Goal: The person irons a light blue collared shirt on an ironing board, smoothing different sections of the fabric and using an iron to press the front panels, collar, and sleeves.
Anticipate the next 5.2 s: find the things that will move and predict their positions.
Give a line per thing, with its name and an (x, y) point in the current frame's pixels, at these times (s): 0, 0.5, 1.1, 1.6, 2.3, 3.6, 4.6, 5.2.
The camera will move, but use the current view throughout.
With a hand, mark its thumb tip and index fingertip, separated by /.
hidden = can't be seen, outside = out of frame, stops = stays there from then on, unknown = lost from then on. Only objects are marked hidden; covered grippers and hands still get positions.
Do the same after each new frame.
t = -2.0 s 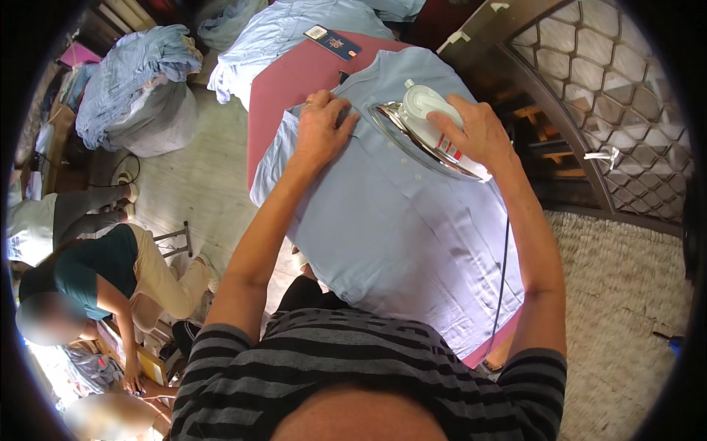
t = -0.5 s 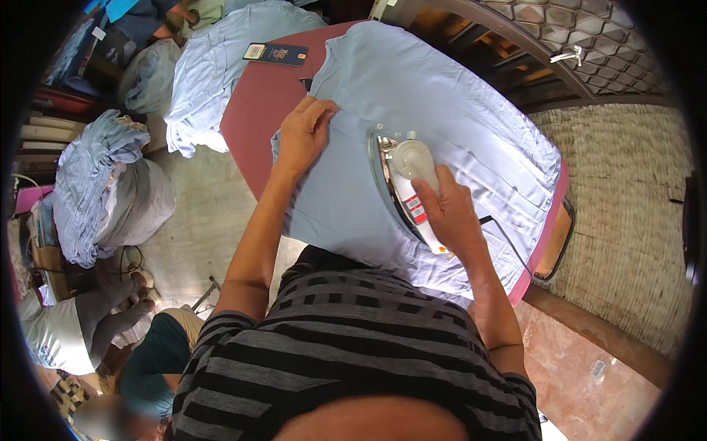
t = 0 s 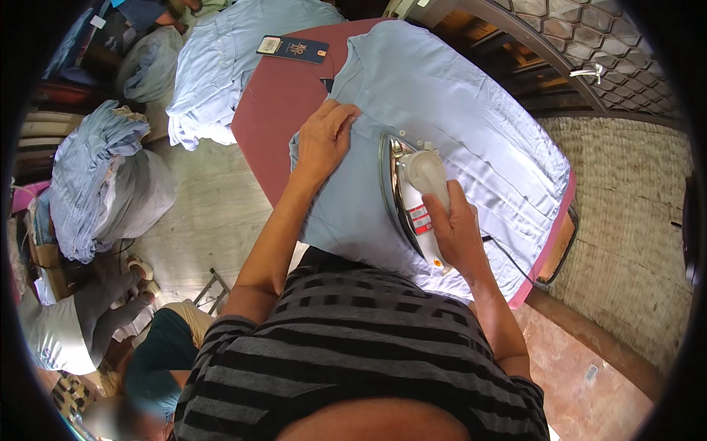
white and chrome clothes iron: (418, 202) (436, 213) (428, 217) (441, 223) (404, 211) (364, 195) (375, 149) (373, 150)
light blue buttoned shirt: (436, 149) (443, 157) (457, 166) (462, 166) (447, 168) (435, 159) (441, 144) (436, 137)
left hand: (353, 118)/(357, 113) (354, 116)/(357, 113) (346, 116)/(353, 109) (350, 116)/(355, 111) (347, 117)/(355, 112) (347, 110)/(355, 106) (354, 96)/(370, 84) (351, 96)/(369, 85)
right hand: (426, 194)/(435, 196) (445, 209)/(458, 212) (435, 217)/(442, 218) (448, 225)/(453, 222) (412, 202)/(423, 202) (370, 205)/(379, 201) (386, 149)/(397, 158) (386, 151)/(397, 165)

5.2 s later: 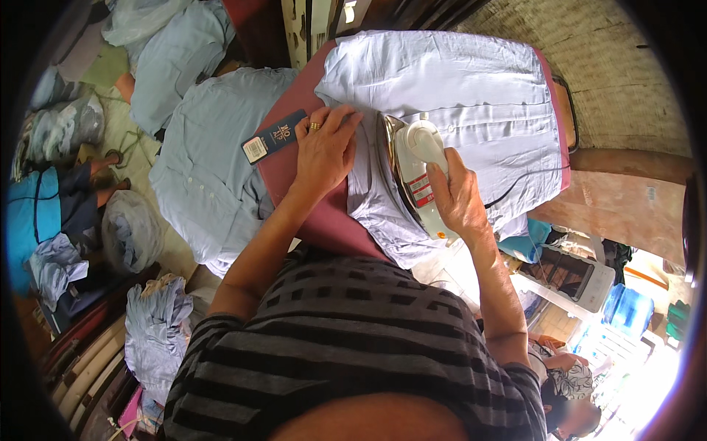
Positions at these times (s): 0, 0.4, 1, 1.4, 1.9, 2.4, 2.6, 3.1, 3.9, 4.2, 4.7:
white and chrome clothes iron: (419, 176) (422, 182) (397, 155) (406, 165) (423, 185) (434, 200) (429, 200) (410, 211) (427, 221) (416, 232) (445, 221)
light blue buttoned shirt: (451, 130) (451, 132) (453, 131) (449, 128) (442, 129) (439, 135) (437, 135) (465, 162) (466, 154) (452, 150) (466, 142)
left hand: (352, 138)/(359, 120) (332, 91)/(318, 79) (328, 84)/(317, 81) (328, 85)/(317, 82) (361, 207)/(346, 209) (353, 200)/(342, 206) (349, 204)/(340, 209) (389, 245)/(386, 256) (370, 252)/(376, 258) (371, 254)/(377, 258) (374, 247)/(377, 250)
right hand: (430, 171)/(442, 174) (431, 172)/(444, 176) (406, 140)/(420, 146) (414, 152)/(424, 151) (427, 174)/(433, 165) (449, 204)/(454, 192) (446, 205)/(449, 192) (412, 206)/(412, 188) (423, 218)/(421, 197) (409, 232)/(406, 212) (446, 217)/(441, 201)

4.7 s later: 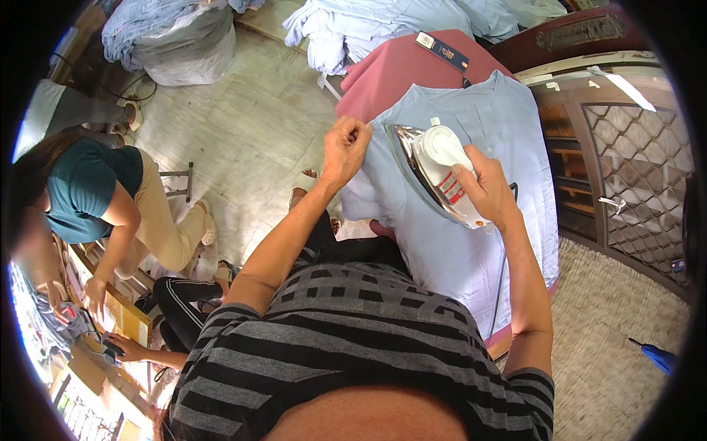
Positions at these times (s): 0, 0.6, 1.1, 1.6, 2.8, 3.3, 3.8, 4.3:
white and chrome clothes iron: (441, 174) (439, 166) (422, 135) (531, 192) (551, 187) (531, 357) (509, 319) (509, 312)
light blue buttoned shirt: (464, 232) (459, 234) (447, 211) stops
left hand: (370, 128)/(364, 134) (368, 128)/(360, 138) (335, 107)/(347, 110) (479, 87)/(482, 76) (493, 137)/(509, 126) (489, 239)/(515, 233) (498, 259)/(517, 251) (498, 249)/(517, 240)
right hand: (456, 163)/(459, 164) (452, 152)/(455, 154) (427, 126)/(436, 128) (548, 186)/(544, 194) (565, 170)/(558, 175) (551, 349)/(542, 352) (517, 318)/(517, 321) (517, 314)/(517, 316)

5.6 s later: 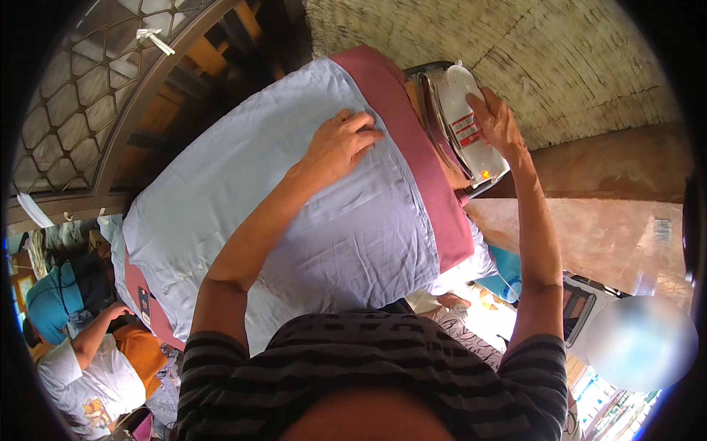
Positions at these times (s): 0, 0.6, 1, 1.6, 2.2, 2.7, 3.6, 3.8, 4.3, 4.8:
white and chrome clothes iron: (463, 125) (470, 139) (411, 211) (390, 180) (471, 137) (453, 139) stops
light blue buttoned shirt: (293, 215) (293, 215) (293, 215) (293, 215) (293, 215) (287, 220) (295, 200) (294, 201) (297, 204) (275, 227)
left hand: (370, 146)/(379, 139) (373, 139)/(373, 132) (346, 171)/(337, 138) (348, 171)/(334, 136) (333, 110)/(357, 96) (326, 90)/(343, 85) (397, 73)/(402, 67) (398, 78)/(402, 71) (162, 204)/(152, 201) (157, 287)/(157, 290)
right hand: (470, 96)/(477, 108) (479, 114)/(480, 112) (427, 182)/(437, 168) (414, 151)/(428, 138) (482, 111)/(485, 111) (447, 148)/(468, 114) (480, 209)/(486, 191) (471, 210)/(480, 191) (312, 163)/(303, 140) (156, 224)/(147, 225)

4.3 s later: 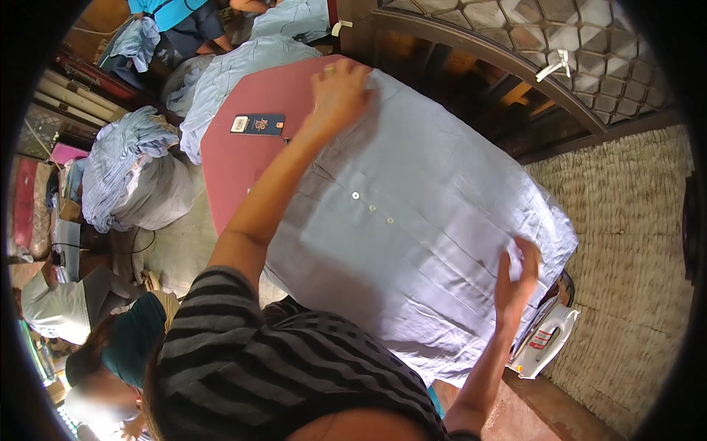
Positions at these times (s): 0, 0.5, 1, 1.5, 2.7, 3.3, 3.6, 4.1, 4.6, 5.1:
white and chrome clothes iron: (542, 337) (542, 337) (542, 337) (542, 337) (542, 333) (551, 306) (417, 164) (381, 115) (377, 113) (352, 97)
light blue buttoned shirt: (414, 226) (400, 225) (392, 217) (391, 221) (411, 232) (411, 232) (392, 217) (384, 207) (389, 210) (376, 208)
left hand: (377, 97)/(372, 82) (281, 125)/(273, 123) (267, 198)/(257, 190) (253, 211)/(244, 203) (386, 234)/(384, 187) (350, 98)/(342, 80) (341, 90)/(331, 89) (327, 95)/(320, 97) (321, 93)/(317, 93) (284, 142)/(280, 136)
right hand: (503, 255)/(517, 241) (350, 97)/(343, 85) (350, 90)/(346, 83) (278, 202)/(272, 192) (562, 324)/(574, 322) (573, 276)/(578, 270) (416, 128)/(440, 121) (378, 85)/(402, 82) (371, 84)/(394, 78) (344, 67)/(371, 65)

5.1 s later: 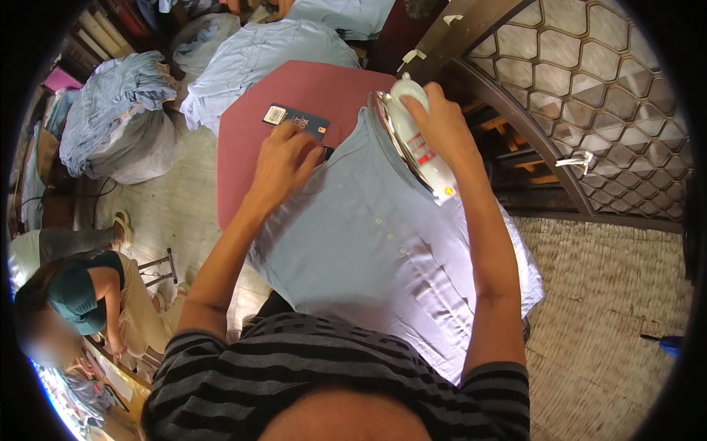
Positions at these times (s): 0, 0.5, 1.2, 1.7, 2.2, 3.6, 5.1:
white and chrome clothes iron: (414, 141) (400, 149) (429, 191) (406, 160) (370, 134) (393, 257) (380, 199)
light blue buttoned shirt: (392, 243) (384, 244) (393, 243) (393, 242) (377, 257) (377, 257) (382, 248)
left hand: (316, 151)/(313, 143) (270, 202)/(261, 199) (356, 111)/(356, 100) (354, 102)/(355, 97) (349, 197)/(352, 181) (409, 310)/(422, 290) (311, 161)/(303, 158)
right hand: (404, 98)/(425, 102) (407, 95)/(426, 98) (438, 151)/(452, 149) (423, 139)/(433, 140) (376, 90)/(394, 93) (397, 171)/(416, 168) (402, 149)/(415, 146)

